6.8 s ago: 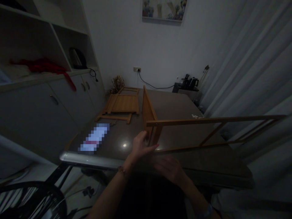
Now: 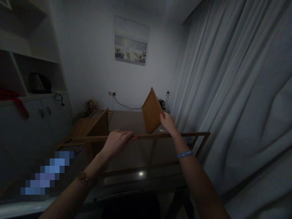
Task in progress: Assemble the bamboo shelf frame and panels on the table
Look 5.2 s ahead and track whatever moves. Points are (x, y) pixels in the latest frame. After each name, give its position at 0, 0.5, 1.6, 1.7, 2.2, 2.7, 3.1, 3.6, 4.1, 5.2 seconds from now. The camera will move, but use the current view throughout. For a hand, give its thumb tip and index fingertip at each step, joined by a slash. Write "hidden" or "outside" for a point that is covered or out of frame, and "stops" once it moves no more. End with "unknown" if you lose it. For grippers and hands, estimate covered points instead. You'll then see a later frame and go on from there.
bamboo shelf panel: (152, 111) (148, 126) (145, 126) stops
left hand: (136, 137)/(130, 140) (136, 159)/(140, 157) (154, 143)/(153, 126) (154, 144)/(153, 127) (152, 143)/(153, 128) (156, 143)/(153, 125) (158, 145)/(157, 127) (158, 144)/(155, 130) (160, 142)/(155, 132) (160, 141)/(155, 131)
right hand: (161, 114)/(160, 116) (152, 123)/(153, 125) (151, 129)/(151, 135) (151, 129)/(152, 135) (149, 130)/(150, 136) (151, 128)/(151, 133) (161, 127)/(159, 127) (164, 135)/(162, 131) (157, 150)/(154, 149) (156, 154)/(151, 157)

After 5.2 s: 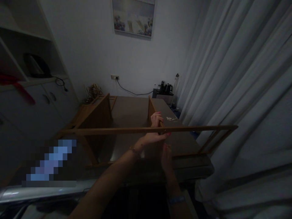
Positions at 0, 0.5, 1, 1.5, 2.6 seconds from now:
left hand: (171, 134)/(164, 122) (171, 135)/(164, 124) (171, 133)/(165, 124) (171, 135)/(166, 125) (171, 137)/(162, 115)
right hand: (164, 146)/(157, 147) (160, 146)/(156, 148) (161, 147)/(157, 144) (161, 147)/(157, 144) (160, 114)/(162, 117)

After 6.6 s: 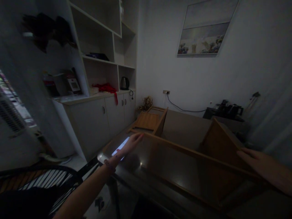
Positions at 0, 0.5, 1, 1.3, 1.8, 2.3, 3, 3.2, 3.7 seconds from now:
bamboo shelf panel: (221, 150) (223, 154) (225, 153) (224, 153) (224, 153) (220, 150) (224, 150) (228, 145) (232, 146)
left hand: (142, 135)/(143, 139) (189, 195)/(184, 198) (177, 164)/(174, 166) (175, 166)/(174, 160) (169, 171)/(168, 164) (167, 171)/(165, 167) (218, 164)/(221, 160) (240, 178)/(246, 152) (251, 199)/(254, 155)

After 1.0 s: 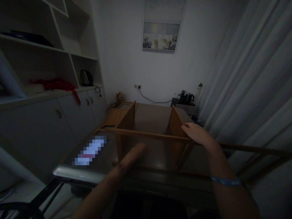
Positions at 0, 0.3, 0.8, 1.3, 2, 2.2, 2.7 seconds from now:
bamboo shelf panel: (177, 130) (176, 130) (177, 129) (174, 128) (176, 127) (177, 123) (178, 123)
left hand: (147, 149)/(145, 152) (146, 151)/(145, 147) (140, 157)/(139, 152) (138, 158)/(137, 155) (171, 139)/(173, 135) (182, 144)/(184, 125) (188, 155)/(188, 126)

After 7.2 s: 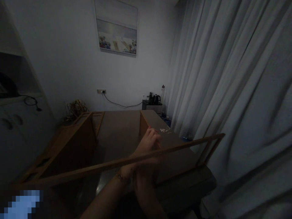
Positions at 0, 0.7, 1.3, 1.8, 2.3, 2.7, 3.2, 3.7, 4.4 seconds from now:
left hand: (166, 155)/(162, 142) (166, 156)/(159, 144) (165, 155)/(158, 145) (164, 152)/(157, 144) (165, 160)/(158, 144) (166, 161)/(158, 144) (166, 157)/(158, 144) stops

